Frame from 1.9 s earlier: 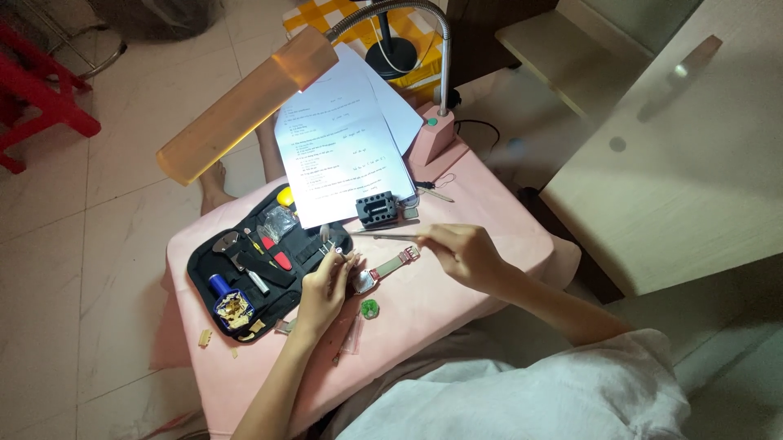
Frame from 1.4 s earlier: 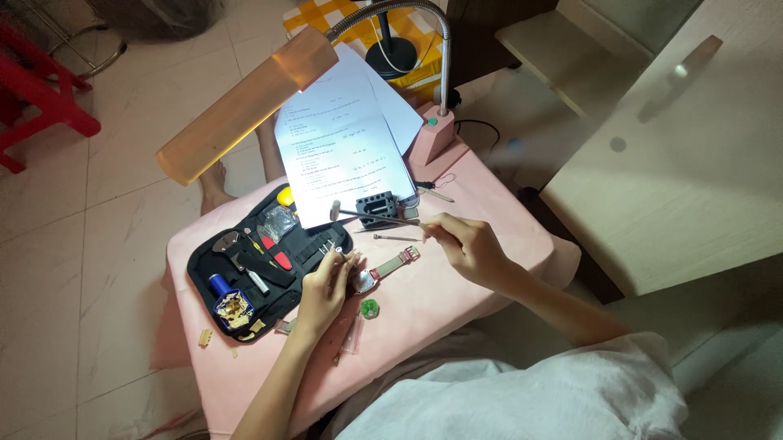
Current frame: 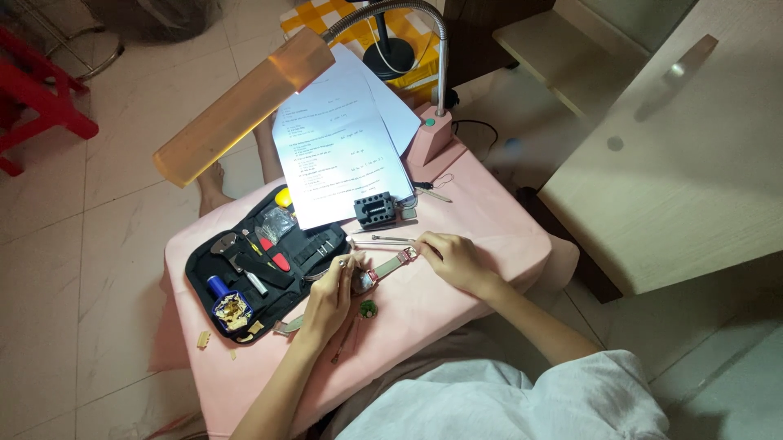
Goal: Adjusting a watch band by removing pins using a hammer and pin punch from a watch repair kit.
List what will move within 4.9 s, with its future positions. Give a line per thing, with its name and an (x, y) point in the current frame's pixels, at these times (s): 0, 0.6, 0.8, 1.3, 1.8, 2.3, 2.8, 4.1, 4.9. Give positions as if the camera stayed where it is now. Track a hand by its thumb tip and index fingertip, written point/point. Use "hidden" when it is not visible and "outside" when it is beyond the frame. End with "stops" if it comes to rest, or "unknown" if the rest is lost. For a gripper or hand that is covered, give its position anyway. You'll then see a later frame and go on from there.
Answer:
left hand: (353, 265)/(365, 259) (354, 263)/(360, 265) (353, 262)/(358, 266) (342, 260)/(347, 259) (342, 260)/(347, 259) (350, 261)/(355, 255) (348, 260)/(352, 256) (347, 262)/(352, 260) (351, 264)/(356, 261)
right hand: (420, 245)/(419, 253) (373, 266)/(363, 248) (363, 269)/(356, 257) (367, 272)/(364, 268) (373, 274)/(368, 272) (422, 255)/(421, 240) (426, 251)/(427, 246) (417, 241)/(413, 253) (422, 240)/(420, 255)

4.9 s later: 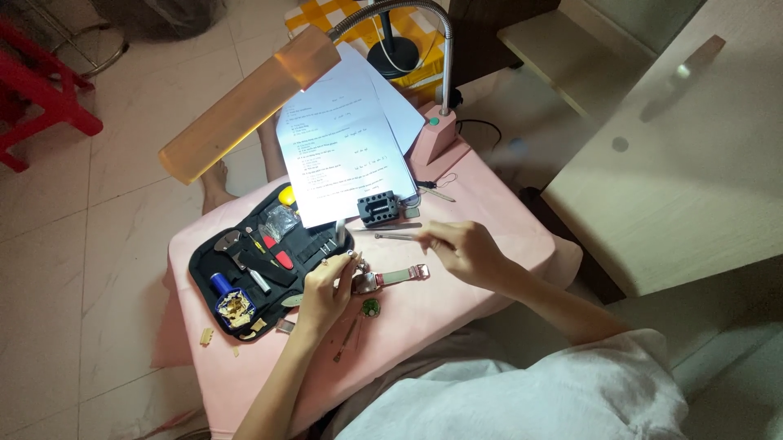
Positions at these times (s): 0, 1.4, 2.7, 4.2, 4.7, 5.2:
thin metal pin punch: (352, 255) (353, 255) (341, 224) (345, 243) (355, 236) (357, 223)
left hand: (355, 260)/(360, 258) (358, 261)/(362, 258) (358, 261)/(339, 236) (345, 259)/(344, 249) (351, 267)/(346, 252) (369, 270)/(364, 250)
right hand: (426, 237)/(424, 252) (427, 240)/(423, 249) (340, 209)/(337, 217) (345, 242)/(343, 242) (348, 220)/(351, 232) (356, 221)/(360, 226)

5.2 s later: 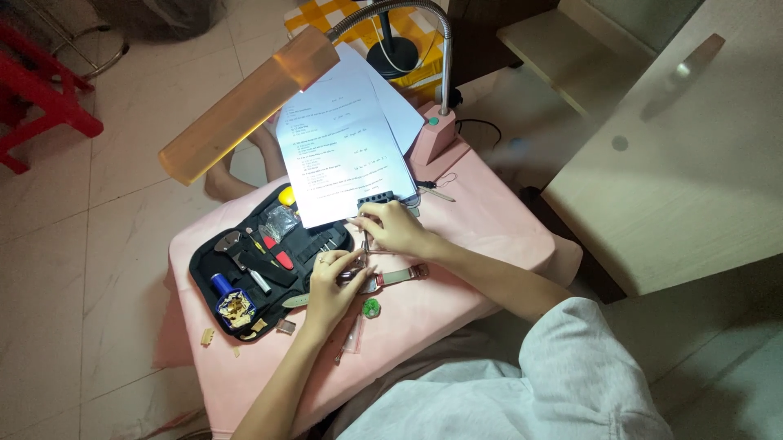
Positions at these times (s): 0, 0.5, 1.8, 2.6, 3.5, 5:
thin metal pin punch: (356, 224) (357, 216) (352, 259) hidden hidden (347, 252)
left hand: (368, 271)/(363, 251) (355, 270)/(356, 266) (351, 274)/(351, 269) (349, 273)/(347, 268) (351, 265)/(347, 264) (350, 265)/(349, 259)
right hand: (355, 222)/(359, 227) (359, 216)/(362, 219) (348, 252)/(346, 254) (348, 263)/(336, 262) (345, 256)/(335, 250) (373, 89)/(391, 61)

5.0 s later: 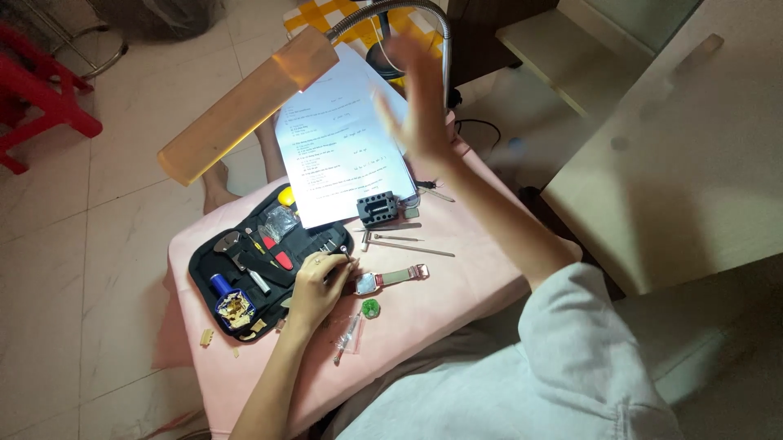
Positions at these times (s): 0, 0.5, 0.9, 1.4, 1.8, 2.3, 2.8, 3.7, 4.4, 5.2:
gooseneck desk lamp with orange shade: (251, 106) (250, 107) (239, 83) (205, 24) (202, 27) (201, 21) (428, 138) (429, 138) (426, 138) (440, 65)
right hand: (371, 90)/(389, 62) (387, 14)/outside (394, 3)/outside outside outside outside outside outside outside (396, 132)/(403, 126)

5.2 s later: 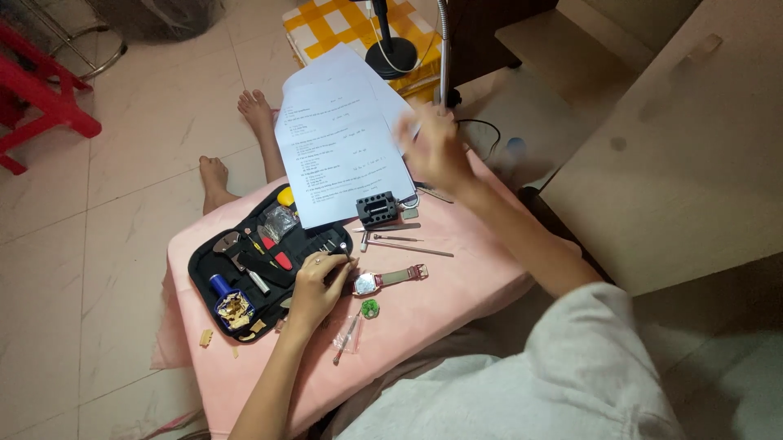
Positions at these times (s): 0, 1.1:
small metal hammer: (404, 247) (381, 172)
right hand: (398, 133)/(406, 126) (370, 171)/(398, 182)

